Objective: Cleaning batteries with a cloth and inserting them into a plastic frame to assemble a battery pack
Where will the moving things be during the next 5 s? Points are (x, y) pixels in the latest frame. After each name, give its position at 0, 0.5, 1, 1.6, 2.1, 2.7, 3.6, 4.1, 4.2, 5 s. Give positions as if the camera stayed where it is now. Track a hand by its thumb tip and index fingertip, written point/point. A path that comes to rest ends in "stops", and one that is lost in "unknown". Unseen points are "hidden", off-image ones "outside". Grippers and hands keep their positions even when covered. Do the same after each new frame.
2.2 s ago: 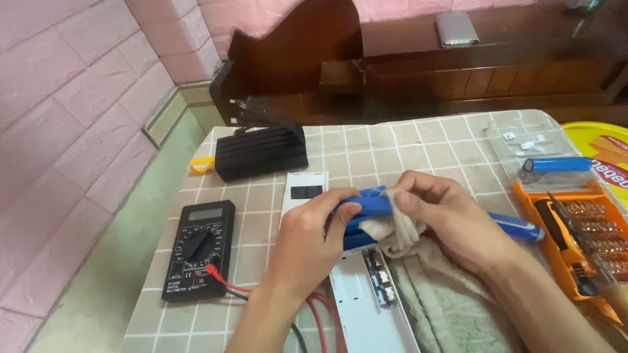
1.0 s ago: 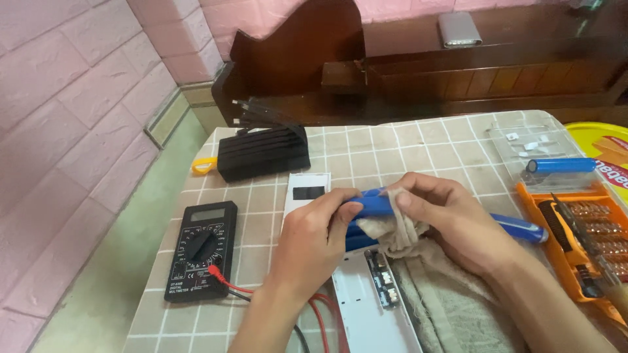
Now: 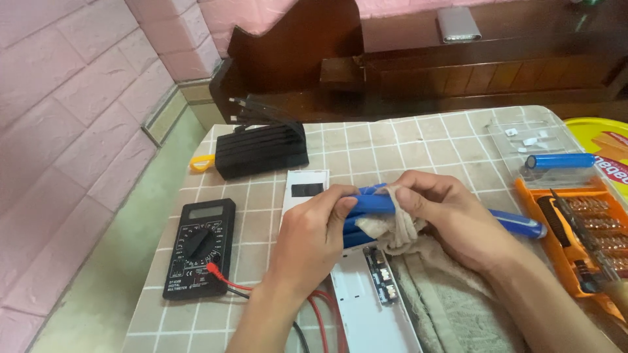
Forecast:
left hand: (351, 199)/(357, 200) (347, 197)/(357, 202) (348, 197)/(356, 201) (347, 198)/(357, 201) (350, 199)/(358, 205) (350, 199)/(349, 217) (352, 202)/(353, 214) (354, 203)/(358, 217) (354, 203)/(358, 215) (350, 199)/(350, 217)
right hand: (396, 193)/(391, 206) (395, 196)/(380, 198) (395, 195)/(380, 198) (397, 193)/(381, 196) (393, 205)/(372, 193) (405, 178)/(374, 182) (399, 191)/(382, 196) (400, 188)/(399, 207) (397, 189)/(388, 203) (395, 189)/(382, 201)

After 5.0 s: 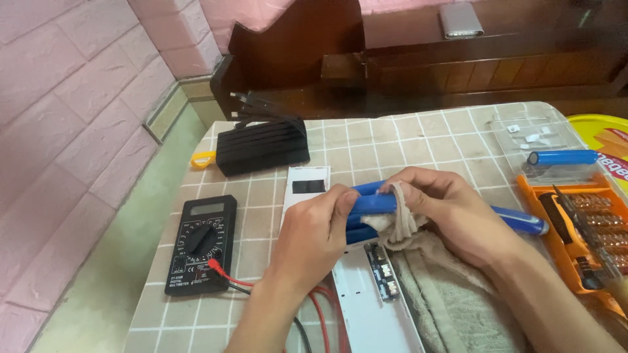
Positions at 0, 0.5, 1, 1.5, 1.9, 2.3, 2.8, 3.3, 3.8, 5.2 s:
blue cylindrical battery: (373, 204) (374, 202) (369, 208) (366, 210) (363, 216) (364, 210) (361, 204) stops
left hand: (351, 195)/(351, 213) (352, 195)/(356, 203) (346, 196)/(337, 234) (362, 203)/(349, 228) (358, 203)/(345, 233) (362, 202)/(350, 223) (358, 199)/(361, 209) (368, 205)/(366, 202) (363, 201)/(359, 208) (355, 198)/(355, 206)
right hand: (396, 185)/(383, 197) (399, 181)/(384, 194) (391, 209)/(383, 189) (392, 196)/(382, 198) (390, 204)/(379, 202) (386, 209)/(370, 200) (388, 212)/(371, 198) (388, 206)/(369, 197) (382, 219)/(367, 197) (391, 197)/(370, 190)

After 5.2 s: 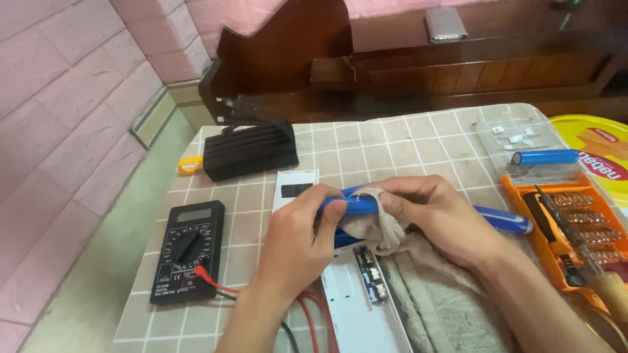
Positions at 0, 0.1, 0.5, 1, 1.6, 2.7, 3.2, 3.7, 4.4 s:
blue cylindrical battery: (350, 206) (350, 204) (351, 204) (356, 198) (350, 212) (357, 197) (352, 210) (359, 193) (354, 199)
left hand: (341, 201)/(342, 209) (340, 201)/(340, 204) (357, 208)/(347, 200) (343, 204)/(341, 196) (340, 199)/(323, 235) (354, 204)/(344, 201) (342, 199)/(330, 233) (345, 203)/(349, 187) (345, 200)/(333, 215)
right hand: (378, 200)/(357, 193) (374, 203)/(352, 192) (370, 204)/(365, 203) (370, 197)/(360, 196) (370, 207)/(354, 202) (381, 183)/(357, 186) (370, 210)/(354, 198) (374, 196)/(366, 186) (371, 213)/(354, 187)

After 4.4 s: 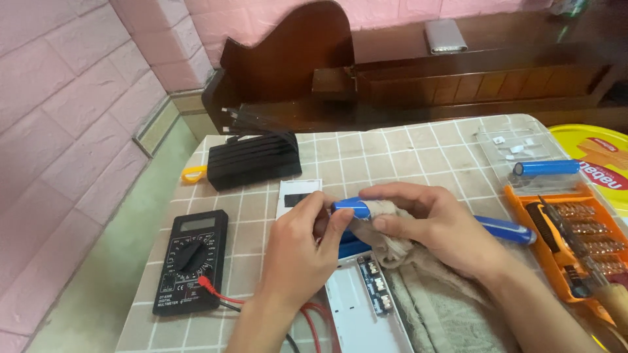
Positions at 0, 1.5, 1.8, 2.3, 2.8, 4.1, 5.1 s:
left hand: (349, 210)/(336, 225) (354, 213)/(346, 212) (346, 210)/(346, 199) (357, 214)/(352, 204) (350, 210)/(355, 192) (362, 224)/(356, 206) (351, 212)/(345, 201)
right hand: (375, 223)/(357, 197) (377, 217)/(373, 203) (375, 217)/(365, 195) (375, 221)/(363, 202) (381, 200)/(358, 188) (370, 219)/(390, 214) (373, 209)/(383, 213)

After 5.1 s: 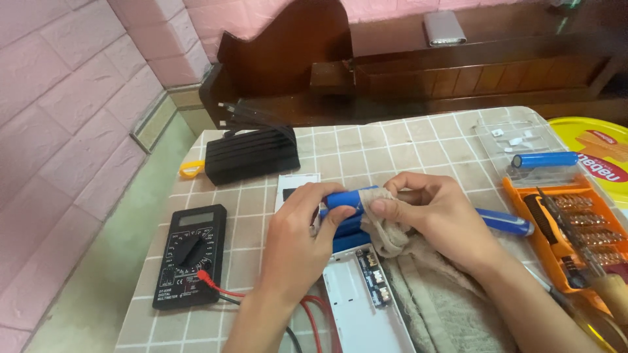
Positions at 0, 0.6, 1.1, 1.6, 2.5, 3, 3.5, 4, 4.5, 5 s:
left hand: (349, 205)/(344, 195) (341, 199)/(332, 223) (346, 203)/(345, 177) (338, 205)/(341, 191) (342, 202)/(343, 183) (335, 198)/(333, 213) (333, 194)/(328, 213) (337, 203)/(341, 191) (342, 200)/(334, 211) (336, 198)/(324, 225)
right hand: (372, 203)/(382, 206) (375, 205)/(386, 201) stops

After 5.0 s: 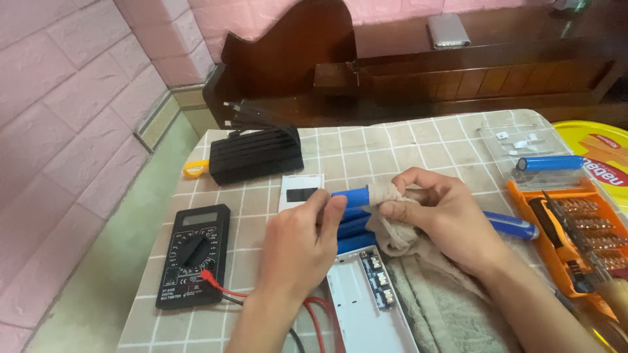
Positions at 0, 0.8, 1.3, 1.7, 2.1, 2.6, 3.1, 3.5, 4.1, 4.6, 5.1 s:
blue cylindrical battery: (358, 197) (357, 197) (358, 197) (358, 198) (358, 198) (365, 209) (366, 211) (363, 209) (366, 212) (372, 202) (371, 209)
beige cleaning cloth: (397, 234) (396, 234) (397, 233) (398, 233) (397, 232) (401, 234) (399, 242) (395, 247) (396, 248) (397, 241) (401, 243)
left hand: (341, 199)/(329, 226) (343, 201)/(330, 221) (354, 206)/(342, 194) (347, 208)/(345, 197) (353, 208)/(345, 202) (362, 221)/(361, 198) (366, 218)/(346, 232) (360, 219)/(359, 206) (370, 223)/(350, 226) (297, 192)/(312, 191) (363, 216)/(364, 200)
right hand: (382, 208)/(394, 199) (379, 210)/(394, 200) (381, 207)/(396, 198) (380, 206)/(392, 198) (383, 201)/(388, 196) (381, 194)/(394, 211) (368, 217)/(364, 216) (370, 224)/(368, 209) (368, 216)/(357, 214) (375, 216)/(373, 197) (384, 196)/(358, 202)

